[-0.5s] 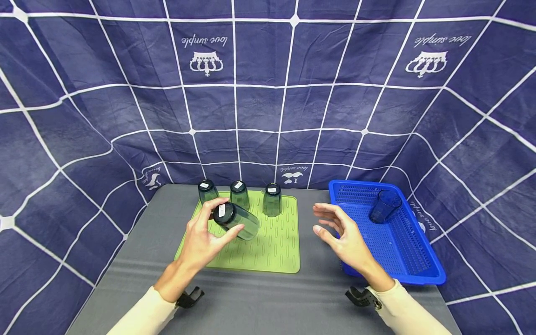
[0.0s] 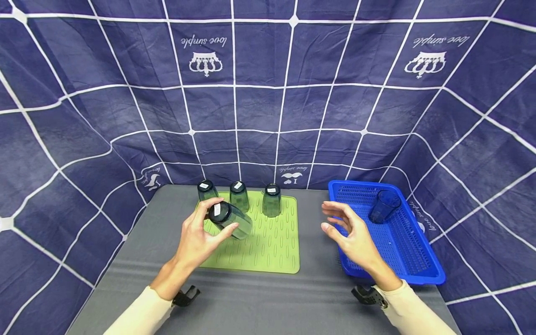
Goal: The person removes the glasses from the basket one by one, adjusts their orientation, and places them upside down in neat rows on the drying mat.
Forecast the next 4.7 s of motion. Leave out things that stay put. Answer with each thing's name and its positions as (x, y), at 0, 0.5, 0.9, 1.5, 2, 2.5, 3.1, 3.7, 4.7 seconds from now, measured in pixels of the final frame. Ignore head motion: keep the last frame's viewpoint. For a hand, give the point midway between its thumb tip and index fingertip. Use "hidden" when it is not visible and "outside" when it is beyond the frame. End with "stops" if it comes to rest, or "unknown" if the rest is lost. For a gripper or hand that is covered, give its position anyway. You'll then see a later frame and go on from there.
dark translucent glass with white sticker: (230, 219) (223, 217) (217, 214) (210, 214) (207, 215) (204, 216) (202, 218) (199, 218) (197, 220)
left hand: (224, 215) (216, 212) (210, 208) (205, 207) (201, 208) (199, 208) (196, 209) stops
right hand: (323, 216) (332, 213) (341, 210) (353, 206) (358, 204) (362, 203) (367, 202) (371, 200) (378, 199)

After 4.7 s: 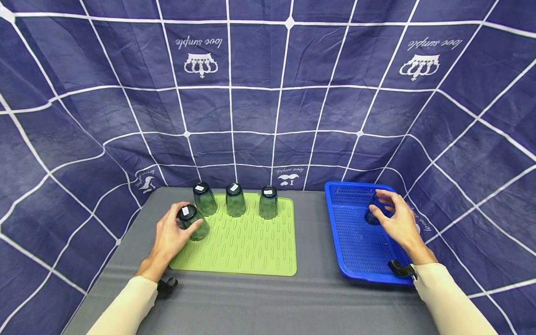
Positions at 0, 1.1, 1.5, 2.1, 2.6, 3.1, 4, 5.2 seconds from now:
right hand: (374, 200) (384, 199) (385, 200) (383, 198) (382, 198) (380, 199) (381, 200) (381, 193)

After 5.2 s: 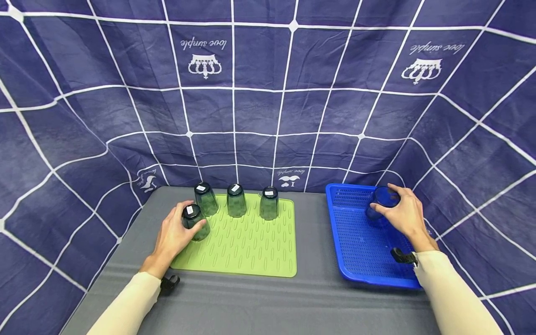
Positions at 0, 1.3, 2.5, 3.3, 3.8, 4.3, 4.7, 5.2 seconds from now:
dark translucent glass: (382, 203) (365, 195) (337, 204) (319, 213) (308, 218) (302, 221) (297, 223) (292, 225)
left hand: (191, 213) (190, 205) (213, 200) (229, 210) (241, 216) (249, 221) (253, 225) (260, 230)
right hand: (382, 195) (364, 188) (343, 200) (326, 210) (316, 216) (310, 219) (306, 222) (302, 223)

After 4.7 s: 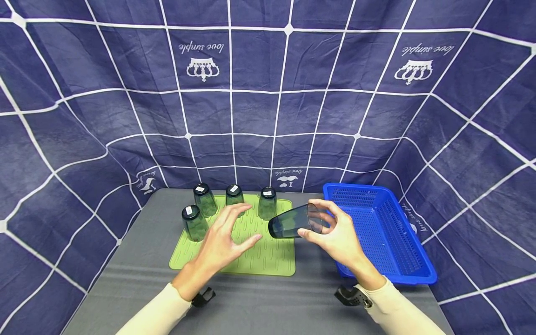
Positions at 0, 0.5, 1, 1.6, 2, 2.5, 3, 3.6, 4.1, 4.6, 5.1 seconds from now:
dark translucent glass: (295, 221) (290, 223) (284, 225) (280, 226) (279, 228) (278, 229) (275, 229) (271, 229) (268, 229) (264, 229) (259, 229)
left hand: (252, 224) (258, 228) (264, 231) (270, 233) (270, 235) (270, 235) (265, 235) (255, 230) (255, 225) stops
right hand: (303, 219) (300, 221) (294, 222) (292, 223) (291, 224) (291, 225) (290, 225) (284, 228) stops

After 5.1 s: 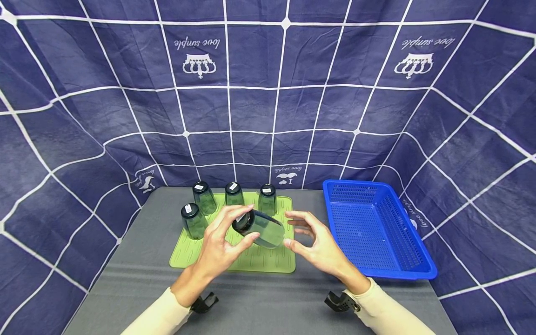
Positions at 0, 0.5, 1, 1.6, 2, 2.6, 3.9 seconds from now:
dark translucent glass: (258, 227) (252, 226) (246, 224) (239, 222) (235, 223) (233, 223) (229, 221)
left hand: (250, 222) (247, 220) (240, 219) (235, 217) (232, 215) (232, 214) (228, 212)
right hand: (283, 230) (286, 230) (292, 228) (300, 225) (306, 223) (311, 223) (320, 226)

